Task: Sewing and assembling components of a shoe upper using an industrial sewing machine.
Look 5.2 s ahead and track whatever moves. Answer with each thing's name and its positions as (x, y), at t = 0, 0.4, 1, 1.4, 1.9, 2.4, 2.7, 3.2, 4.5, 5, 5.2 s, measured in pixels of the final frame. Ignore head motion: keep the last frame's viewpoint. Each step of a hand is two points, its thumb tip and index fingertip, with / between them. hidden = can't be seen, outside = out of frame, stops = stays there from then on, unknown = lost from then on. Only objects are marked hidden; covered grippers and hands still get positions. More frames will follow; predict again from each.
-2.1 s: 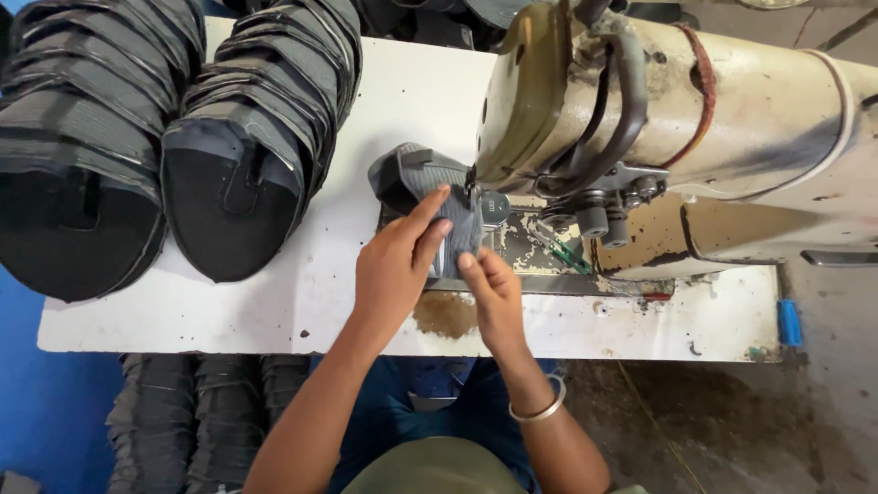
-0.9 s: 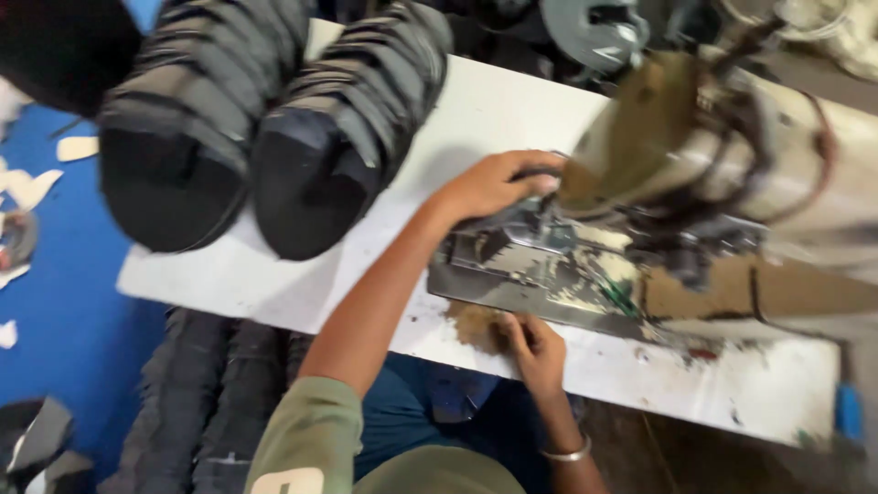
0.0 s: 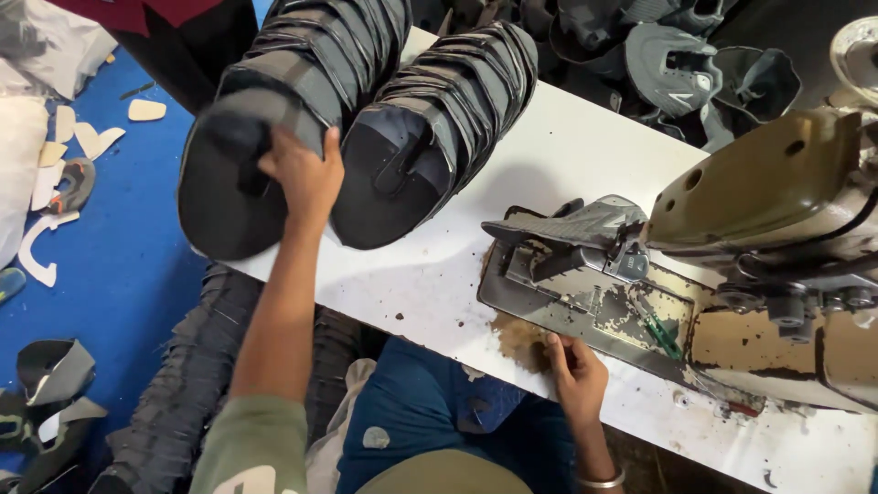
grey and black shoe upper: (573, 226) (573, 226) (573, 226) (573, 226) (573, 226) (573, 226) (573, 226) (645, 283) hidden hidden hidden
grey and black shoe upper: (240, 172) (444, 293) (504, 357) (505, 322) (585, 252) (603, 259) (603, 256) (599, 245) (581, 278) (592, 276) (594, 263)
left hand: (340, 138)/(297, 118) (445, 362)/(444, 351) (487, 405)/(469, 349) (528, 415)/(541, 386) (618, 325)/(615, 274) (599, 270)/(603, 234) (600, 280)/(607, 240) (608, 279)/(615, 240) (562, 323)/(582, 290) (590, 291)/(596, 245) (602, 276)/(604, 229)
right hand: (553, 340)/(550, 342) (546, 359)/(556, 333) (508, 408)/(511, 380) (549, 387)/(546, 371) (620, 293)/(641, 293) outside (852, 399)/(872, 410) (625, 300)/(664, 260) (608, 298)/(593, 280) (600, 304)/(599, 271) (592, 303)/(584, 289)

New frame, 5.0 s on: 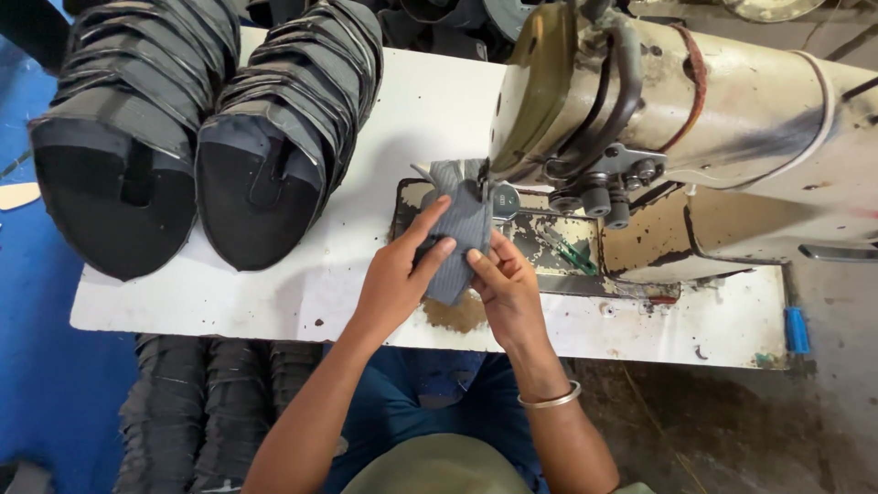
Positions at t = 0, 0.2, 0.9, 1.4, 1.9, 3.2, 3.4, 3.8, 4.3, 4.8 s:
grey and black shoe upper: (456, 231) (456, 217) (447, 201) (444, 219) (444, 214) (428, 200) stops
grey and black shoe upper: (261, 192) (261, 192) (261, 192) (261, 192) (261, 192) (278, 286) (335, 311) (318, 326) (331, 318) (321, 310)
left hand: (451, 246)/(445, 201) (457, 228)/(448, 183) (452, 247)/(457, 211) (454, 228)/(432, 193) (464, 214)/(438, 175) (359, 268)/(330, 250) (384, 353)/(385, 341) (376, 362)/(371, 338) (354, 351)/(364, 332) (339, 324)/(341, 306)
right hand: (475, 254)/(471, 223) (471, 254)/(464, 244) (471, 252)/(466, 234) (465, 260)/(450, 253) (486, 252)/(472, 244) (472, 306)/(477, 308) (454, 315)/(461, 302) (413, 350)/(395, 347) (408, 330)/(393, 328) (373, 334)/(367, 319)

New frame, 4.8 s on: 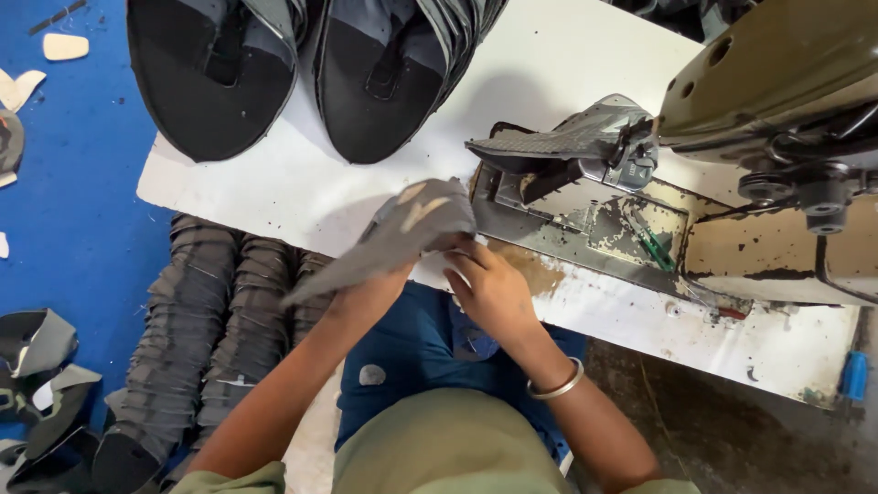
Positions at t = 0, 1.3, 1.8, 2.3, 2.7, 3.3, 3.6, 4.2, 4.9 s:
grey and black shoe upper: (398, 236) (393, 225) (402, 227) (401, 232) (399, 228) (376, 174) (396, 266) (471, 320) (537, 241)
left hand: (407, 256)/(413, 238) (410, 242)/(408, 217) (406, 241)/(406, 217) (421, 251)/(417, 225) (418, 265)/(411, 222) (390, 256)/(413, 235) (409, 310)/(423, 304) (446, 381)/(426, 316) (579, 327)/(577, 287)
right hand: (451, 274)/(449, 257) (431, 239)/(430, 227) (439, 241)/(436, 230) (458, 246)/(434, 235) (463, 245)/(436, 238) (454, 250)/(433, 241) (432, 324)/(429, 298) (474, 401)/(489, 386) (572, 286)/(573, 268)

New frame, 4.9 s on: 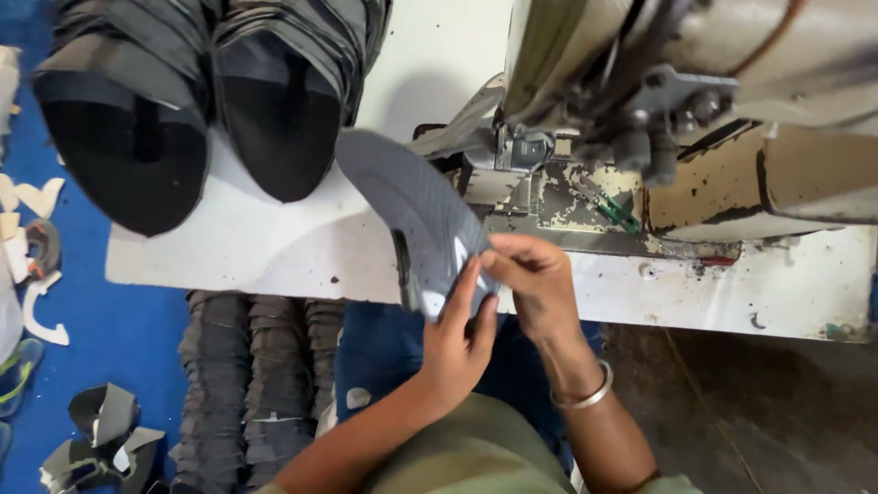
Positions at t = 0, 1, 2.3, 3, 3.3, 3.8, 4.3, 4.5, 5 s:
grey and black shoe upper: (425, 226) (481, 154) (468, 106) (476, 169) (483, 165) (489, 153) (484, 133) (484, 129) (478, 145)
left hand: (494, 303)/(478, 263) (488, 180)/(487, 134) (485, 180)/(486, 130) (461, 232)/(464, 185) (468, 211)/(464, 158) (478, 174)/(473, 121) (483, 148)/(474, 98) (479, 187)/(480, 140) (487, 159)/(482, 109)

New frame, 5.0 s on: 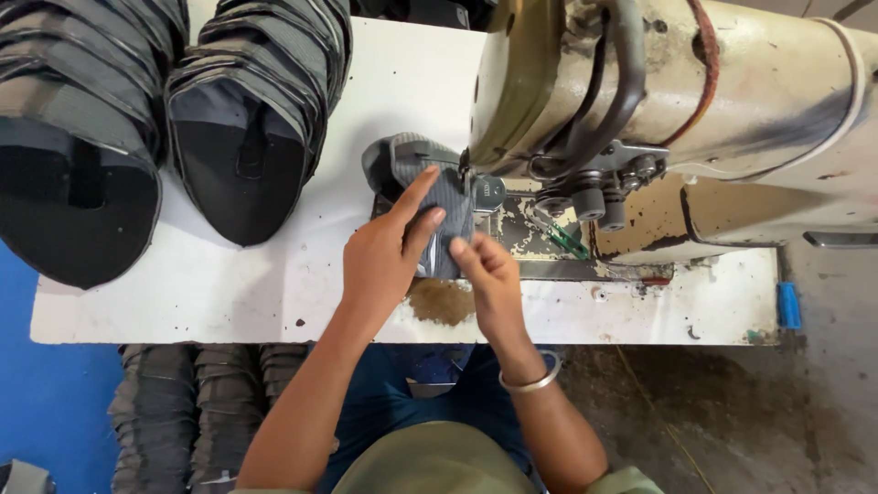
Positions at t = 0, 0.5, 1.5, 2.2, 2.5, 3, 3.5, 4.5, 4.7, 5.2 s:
grey and black shoe upper: (432, 199) (426, 206) (440, 166) (427, 166) stops
grey and black shoe upper: (240, 159) (240, 159) (240, 159) (231, 209) (311, 329) (340, 316) (380, 296) (436, 197) (439, 198) (430, 186)
left hand: (441, 215)/(433, 169) (447, 241)/(420, 203) (442, 119)/(445, 98) (309, 167)/(266, 155) (380, 327)/(373, 300) (353, 383)/(329, 368) (396, 378)/(384, 342) (454, 236)/(450, 196) (447, 218)/(444, 180) (446, 223)/(445, 182)
right hand: (461, 245)/(448, 244) (465, 236)/(450, 225) (464, 286)/(466, 292) (456, 285)/(463, 291) (445, 296)/(452, 289) (380, 371)/(376, 348) (429, 348)/(422, 335) (509, 242)/(525, 235) (707, 227)/(728, 231) (749, 219)/(769, 220)

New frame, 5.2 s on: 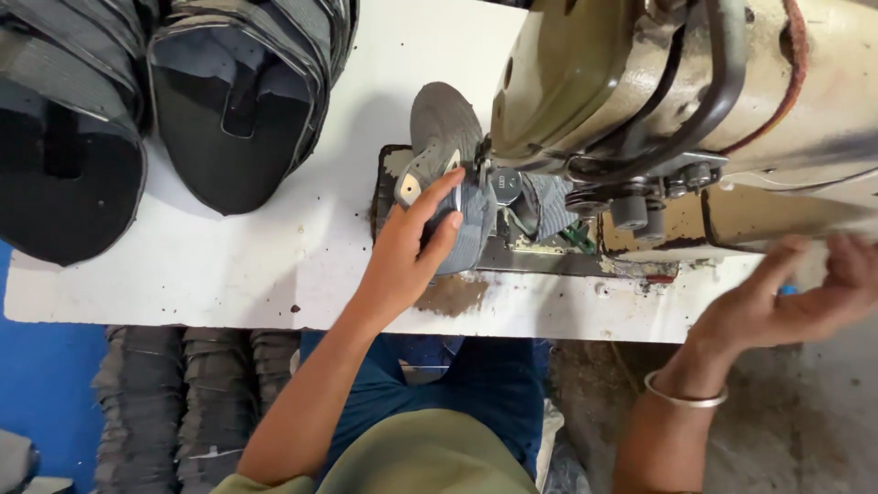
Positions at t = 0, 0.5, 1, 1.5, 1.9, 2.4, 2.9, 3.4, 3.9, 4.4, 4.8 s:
grey and black shoe upper: (446, 178) (442, 169) (461, 169) (453, 205) (454, 202) (455, 176) (453, 167) (442, 168) (434, 178) (452, 166) (470, 154)
left hand: (460, 220)/(461, 174) (469, 217)/(471, 173) (461, 260)/(452, 218) (439, 267)/(447, 226) (439, 235)/(436, 177) (449, 194)/(439, 135) (463, 229)/(466, 187) (467, 182)/(457, 134) (469, 191)/(447, 145) (500, 115)/(510, 96) (360, 87)/(282, 40)
right hand: (780, 240)/(801, 242) (515, 134)/(523, 119) (609, 158)/(597, 150) (487, 232)/(475, 206) (479, 228)/(472, 205) (458, 249)/(454, 231) (482, 221)/(476, 205) (472, 234)/(459, 224) (489, 221)/(474, 215) (456, 290)/(457, 297) (449, 290)/(457, 294)

